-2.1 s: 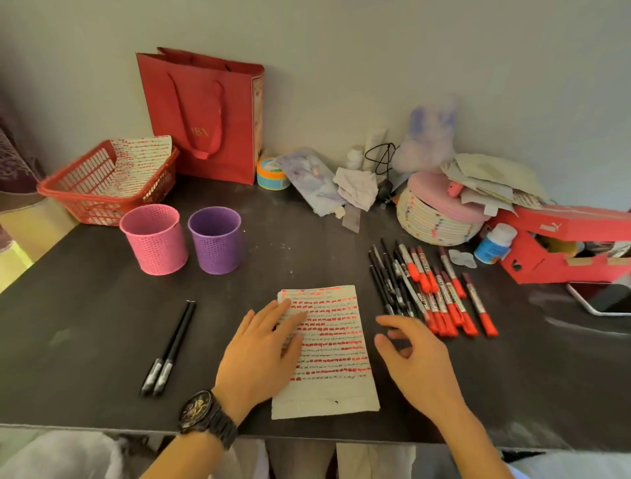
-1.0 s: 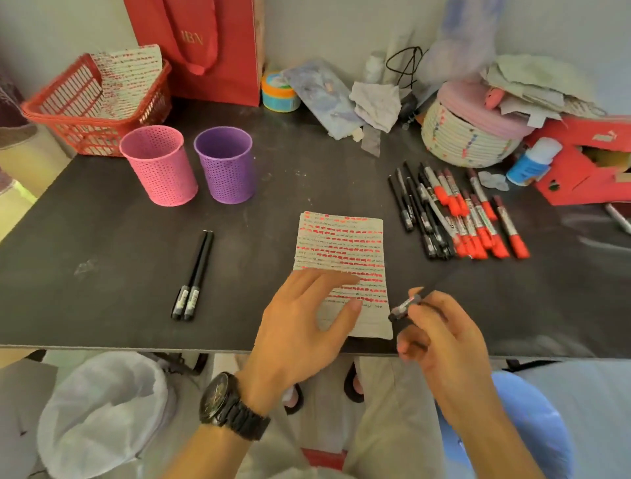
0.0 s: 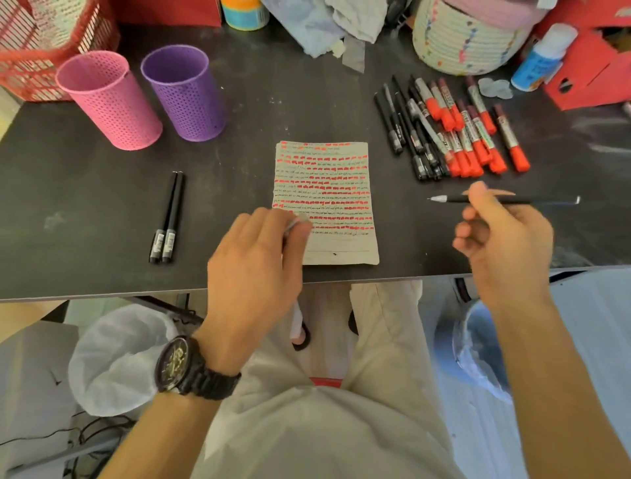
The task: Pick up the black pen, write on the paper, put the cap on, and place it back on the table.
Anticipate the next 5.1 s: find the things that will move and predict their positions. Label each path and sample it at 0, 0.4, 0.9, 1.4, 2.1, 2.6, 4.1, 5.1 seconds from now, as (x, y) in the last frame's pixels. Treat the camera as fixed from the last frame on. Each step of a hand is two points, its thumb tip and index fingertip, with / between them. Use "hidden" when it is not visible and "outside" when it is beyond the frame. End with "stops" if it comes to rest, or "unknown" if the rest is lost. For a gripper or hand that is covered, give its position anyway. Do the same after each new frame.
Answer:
black pen: (505, 200) (434, 194) (427, 205) (425, 205) (429, 205) (431, 204) (421, 206) (384, 164)
left hand: (303, 217)/(291, 228) (378, 248)/(357, 215) (380, 250)/(358, 210) (380, 249)/(356, 212) (379, 249)/(355, 212) (379, 249)/(356, 212) (358, 217)/(364, 209) (332, 193)/(342, 180)
right hand: (471, 181)/(467, 196) (398, 184)/(400, 195) (391, 199)/(400, 218) (389, 201)/(397, 218) (392, 202)/(400, 219) (395, 194)/(402, 214) (394, 199)/(393, 209) (366, 223)/(363, 203)

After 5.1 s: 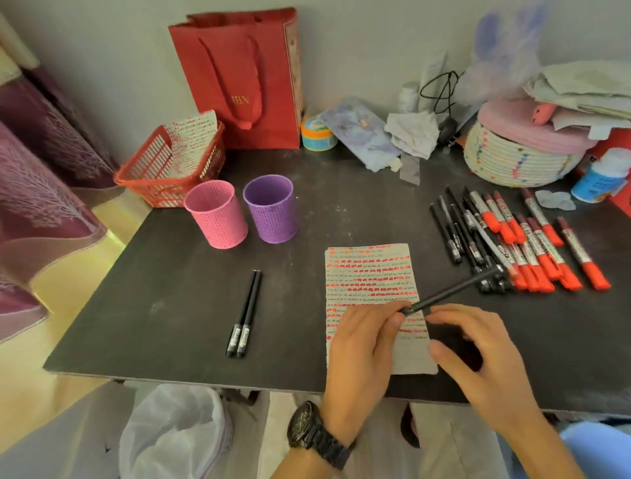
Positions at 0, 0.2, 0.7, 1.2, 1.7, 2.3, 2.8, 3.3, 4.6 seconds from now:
black pen: (449, 291) (367, 252) (235, 307) stops
black pen: (445, 233) (445, 233) (445, 233) (445, 233) (445, 233) (445, 233) (440, 228) (449, 285) (495, 312)
left hand: (397, 312)/(405, 297) (335, 291)/(339, 272) (203, 328)/(209, 328) (213, 326)/(219, 318) (255, 303)/(257, 289) (377, 305)/(376, 275) (375, 305)/(376, 276) (374, 301)/(377, 278) (349, 338)/(339, 321)
right hand: (430, 342)/(426, 320) (413, 355)/(410, 323) (414, 355)/(412, 324) (415, 349)/(411, 324) (417, 349)/(410, 326) (446, 247)/(447, 234) (444, 233)/(457, 232) (436, 290)/(428, 293) (472, 301)/(462, 301)

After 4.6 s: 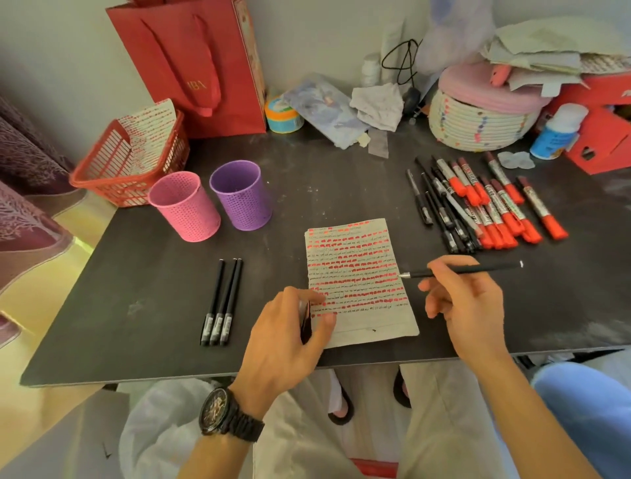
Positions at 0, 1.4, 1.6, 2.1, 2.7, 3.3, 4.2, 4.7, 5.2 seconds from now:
black pen: (461, 270) (357, 286) (358, 287) (357, 287) (357, 287) (358, 287) (382, 267) (374, 266) (364, 269)
left hand: (328, 312)/(319, 298) (326, 324)/(316, 293) (325, 324)/(314, 295) (325, 323)/(313, 295) (326, 324)/(315, 293) (326, 325)/(316, 295) (309, 278)/(314, 273) (303, 282)/(307, 271) (305, 283)/(316, 278)
right hand: (440, 263)/(431, 264) (331, 283)/(338, 300) (331, 283)/(338, 301) (331, 285)/(336, 301) (331, 284)/(336, 301) (333, 284)/(339, 302) (366, 265)/(357, 266) (360, 259)/(352, 261) (350, 266)/(343, 269)

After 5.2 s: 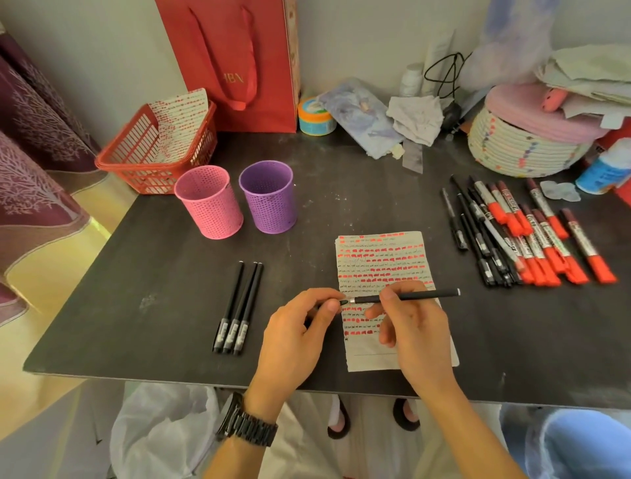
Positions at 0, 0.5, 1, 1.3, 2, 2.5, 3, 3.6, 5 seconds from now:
black pen: (402, 296) (379, 303) (366, 292) (223, 266) (217, 302) (223, 303) (225, 304) (222, 308) (222, 308)
clear pen with black grip: (454, 218) (454, 218) (454, 218) (454, 218) (454, 218) (454, 218) (454, 218) (454, 218) (440, 336)
left hand: (334, 302)/(344, 296) (334, 306)/(344, 298) (325, 301)/(334, 292) (181, 303)/(198, 299) (198, 319)/(203, 317) (204, 320)/(208, 315) (209, 320)/(213, 313) (357, 299)/(360, 272) (382, 335)/(390, 326)
right hand: (385, 289)/(377, 292) (362, 301)/(357, 292) (359, 299)/(358, 297) (360, 305)/(358, 306) (348, 318)/(349, 309) (344, 328)/(352, 307) (343, 335)/(353, 310) (431, 296)/(437, 278) (400, 358)/(405, 339)

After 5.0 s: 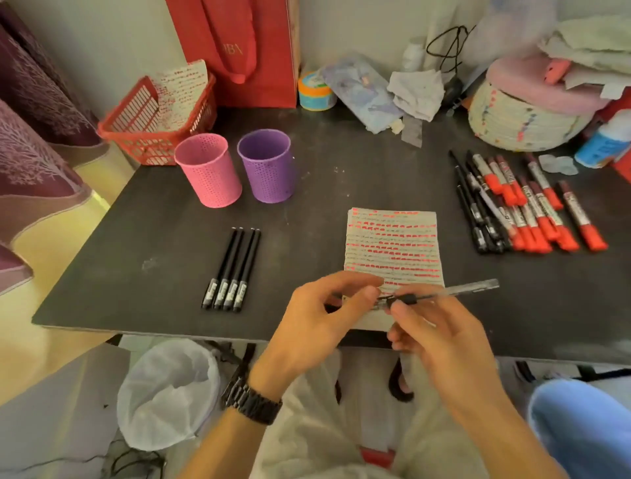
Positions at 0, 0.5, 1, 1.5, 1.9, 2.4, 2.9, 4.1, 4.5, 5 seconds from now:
clear pen with black grip: (429, 293) (461, 294) (459, 267) (406, 278) (406, 279) (403, 278) (402, 278) (420, 269) (414, 271) (392, 264)
left hand: (372, 287)/(381, 282) (343, 301)/(334, 299) (364, 319)/(340, 291) (368, 313)/(339, 282) (366, 316)/(335, 288) (366, 314)/(332, 289) (368, 313)/(334, 290) (342, 269)/(336, 255) (350, 272)/(348, 259) (346, 280)/(348, 268)
right hand: (388, 306)/(394, 291) (431, 282)/(425, 294) (406, 260)/(412, 265) (364, 268)/(373, 288) (367, 273)/(373, 289) (365, 273)/(371, 290) (365, 273)/(374, 291) (395, 262)/(389, 263) (390, 267)/(385, 266) (373, 265)/(364, 260)

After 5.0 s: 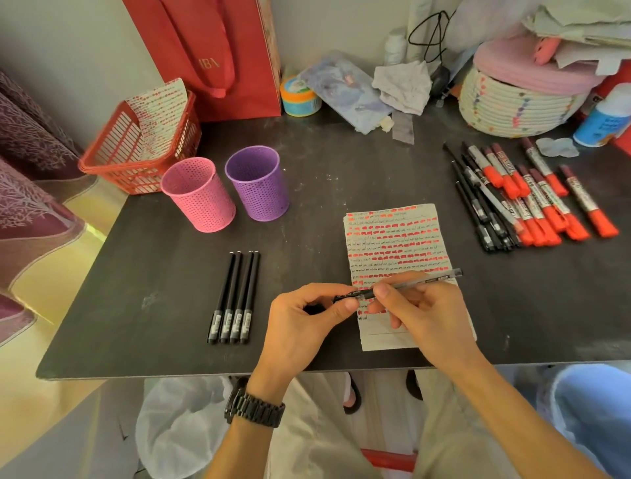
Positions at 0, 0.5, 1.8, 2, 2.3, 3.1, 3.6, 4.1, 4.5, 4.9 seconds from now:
clear pen with black grip: (399, 285) (321, 259) (221, 264) (218, 275) (214, 294) stops
black pen: (473, 216) (473, 216) (473, 216) (473, 216) (473, 216) (443, 179) (466, 242) (582, 265) (505, 271) (436, 275)
paper with red and black writing: (402, 274) (402, 274) (416, 278) (414, 277) (418, 287) (417, 273) stops
left hand: (352, 301)/(353, 287) (282, 288)/(288, 278) (259, 301)/(235, 265) (291, 277)/(270, 238) (454, 208)/(442, 188) (452, 156)/(440, 178) (444, 271)/(448, 272) (356, 313)/(352, 322) (403, 326)/(379, 275) (407, 328)/(364, 278)
right hand: (379, 284)/(368, 279) (366, 302)/(366, 291) (442, 290)/(451, 269) (445, 294)/(450, 273) (451, 293)/(444, 267) (460, 294)/(452, 280) (498, 256)/(483, 246) (549, 255)/(551, 282) (461, 261)/(456, 275) (394, 269)/(399, 284)

